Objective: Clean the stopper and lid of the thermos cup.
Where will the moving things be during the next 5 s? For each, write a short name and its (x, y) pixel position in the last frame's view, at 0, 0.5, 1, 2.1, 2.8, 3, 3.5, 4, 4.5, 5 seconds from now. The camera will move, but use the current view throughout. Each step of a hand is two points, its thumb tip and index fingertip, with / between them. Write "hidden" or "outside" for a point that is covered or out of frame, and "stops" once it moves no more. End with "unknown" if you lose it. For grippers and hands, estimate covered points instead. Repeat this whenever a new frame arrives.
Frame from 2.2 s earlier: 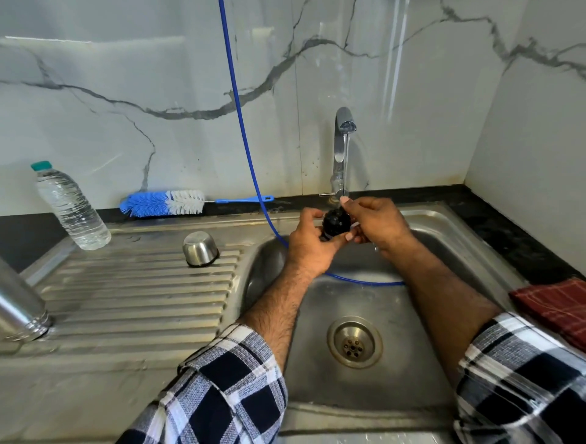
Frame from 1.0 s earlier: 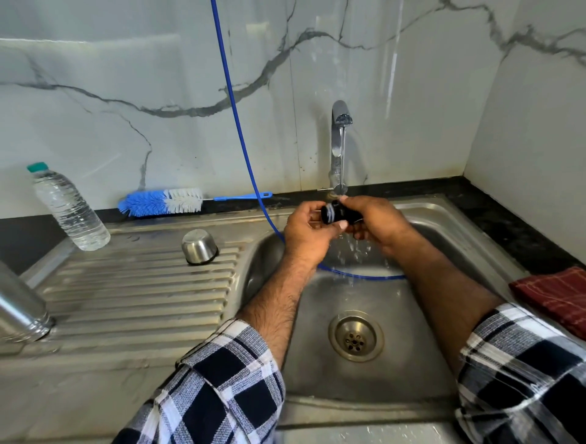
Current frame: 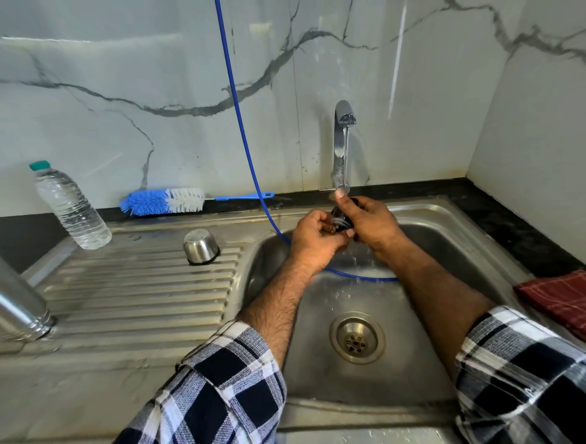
black thermos stopper: (343, 218) (336, 214) (346, 217) (336, 214) (345, 215) (358, 233) (345, 225) (344, 232) (342, 230) (336, 229)
left hand: (349, 235)/(337, 224) (325, 221)/(318, 206) (349, 233)/(338, 220) (338, 221)/(334, 210) (339, 217)/(342, 214) (354, 234)/(352, 220) (338, 243)/(326, 220) (315, 243)/(306, 235) (318, 237)/(311, 230) (310, 235)/(302, 230)
right hand: (337, 189)/(336, 207) (354, 208)/(345, 207) (352, 194)/(348, 202) (352, 203)/(343, 196) (350, 198)/(345, 199) (334, 213)/(334, 217) (343, 220)/(346, 209) (342, 240)/(336, 214) (338, 240)/(334, 213) (333, 230)/(334, 210)

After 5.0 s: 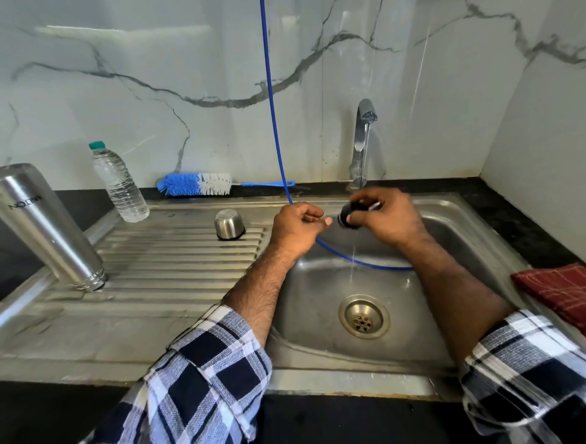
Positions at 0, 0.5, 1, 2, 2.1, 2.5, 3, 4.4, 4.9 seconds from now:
black thermos stopper: (353, 215) (348, 220) (216, 212) (176, 243) stops
steel thermos lid: (229, 224) (229, 224) (229, 224) (223, 225) (224, 225) (296, 208) (353, 205) (358, 200) (358, 195)
left hand: (328, 220)/(321, 215) (323, 221)/(320, 218) (165, 220)/(160, 215) (151, 221)/(152, 214) (150, 217)/(150, 210) (233, 208)/(235, 202) (338, 203)/(338, 204) (350, 203)/(351, 200) (348, 206)/(350, 199)
right hand: (350, 216)/(352, 197) (342, 224)/(343, 203) (217, 221)/(222, 201) (210, 236)/(210, 206) (215, 238)/(210, 212) (291, 216)/(301, 199) (352, 190)/(350, 197) (358, 179)/(351, 193) (357, 176)/(355, 193)

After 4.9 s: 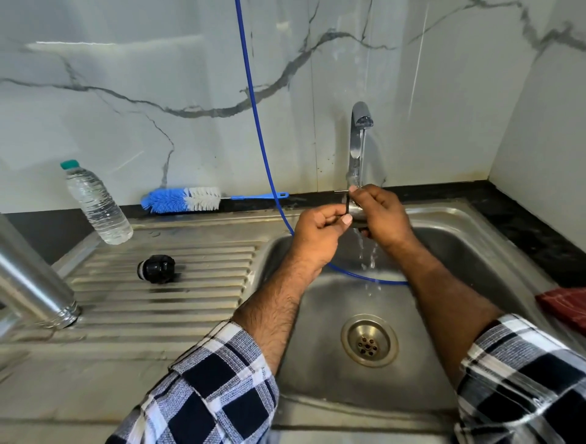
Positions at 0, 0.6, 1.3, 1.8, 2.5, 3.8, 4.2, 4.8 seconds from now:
steel thermos lid: (356, 207) (348, 216) (350, 221) (364, 216) (362, 222) (343, 222) (347, 219) (345, 208)
left hand: (346, 220)/(347, 212) (337, 215)/(343, 218) (341, 220)/(346, 224) (359, 224)/(361, 218) (355, 226)/(357, 219) (331, 214)/(335, 219) (334, 212)/(338, 218) (338, 214)/(337, 213)
right hand: (354, 187)/(352, 205) (346, 191)/(344, 204) (348, 191)/(345, 215) (359, 195)/(353, 216) (363, 191)/(348, 228) (343, 194)/(354, 219) (349, 187)/(354, 216) (352, 218)/(346, 213)

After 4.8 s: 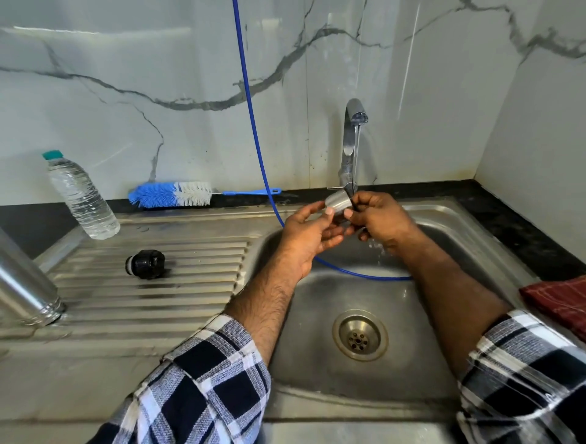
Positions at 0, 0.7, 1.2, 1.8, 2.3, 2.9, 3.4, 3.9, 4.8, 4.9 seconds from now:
steel thermos lid: (339, 204) (334, 211) (333, 214) (346, 216) (346, 219) (345, 215) (336, 218) (357, 229) (377, 220) (380, 218)
left hand: (331, 210)/(331, 209) (323, 208)/(331, 197) (316, 209)/(330, 213) (324, 212)/(337, 216) (329, 213)/(342, 216) (335, 212)/(339, 213) (320, 202)/(339, 221) (325, 212)/(325, 231) (339, 226)/(336, 231) (338, 228)/(335, 229)
right hand: (345, 214)/(339, 209) (337, 225)/(328, 216) (347, 223)/(335, 215) (352, 240)/(341, 215) (349, 241)/(343, 224) (348, 220)/(343, 216) (344, 223)/(339, 225) (344, 208)/(343, 219) (369, 242)/(374, 204) (371, 241)/(379, 203)

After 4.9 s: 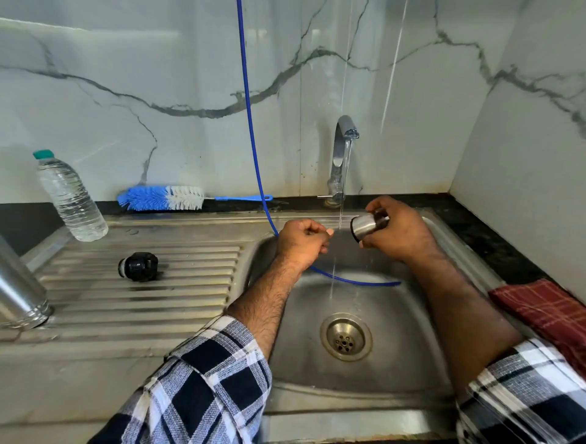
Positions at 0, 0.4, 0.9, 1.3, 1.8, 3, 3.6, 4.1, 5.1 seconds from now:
steel thermos lid: (367, 225) (359, 235) (363, 229) (365, 229) (348, 228) (345, 209) (340, 222) (236, 227) (192, 245)
chrome tap lever: (324, 197) (324, 197) (323, 195) (335, 186) stops
left hand: (329, 234)/(326, 235) (318, 237)/(325, 234) (313, 216)/(314, 198) (324, 196)/(321, 168) (313, 226)/(319, 225) (309, 228)/(312, 221) (307, 226)/(310, 224) (180, 212)/(178, 209) (151, 206)/(150, 211)
right hand: (359, 247)/(367, 212) (356, 252)/(359, 222) (355, 237)/(370, 212) (358, 236)/(373, 212) (342, 243)/(354, 214) (338, 228)/(347, 194) (326, 237)/(340, 210) (220, 248)/(234, 215) (177, 260)/(192, 223)

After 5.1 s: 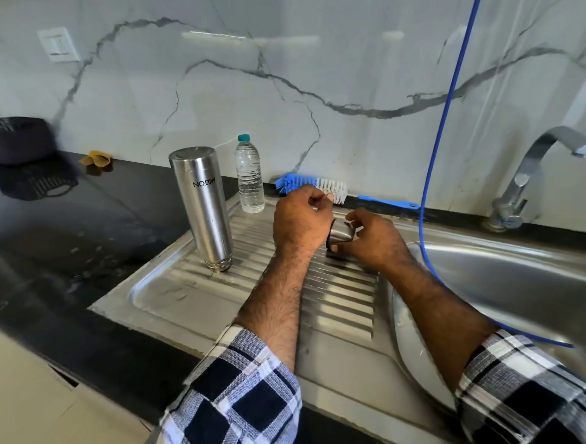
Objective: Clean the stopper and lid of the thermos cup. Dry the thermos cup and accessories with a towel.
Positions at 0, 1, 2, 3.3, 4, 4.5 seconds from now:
red checked towel: outside outside outside outside (334, 267) (259, 234)
left hand: (327, 194)/(323, 198) (409, 261)/(415, 253) outside outside (313, 200)/(311, 196) (222, 183)/(150, 165)
right hand: (331, 247)/(347, 217) (487, 291)/(485, 293) outside outside (361, 203)/(327, 196) (288, 190)/(267, 190)

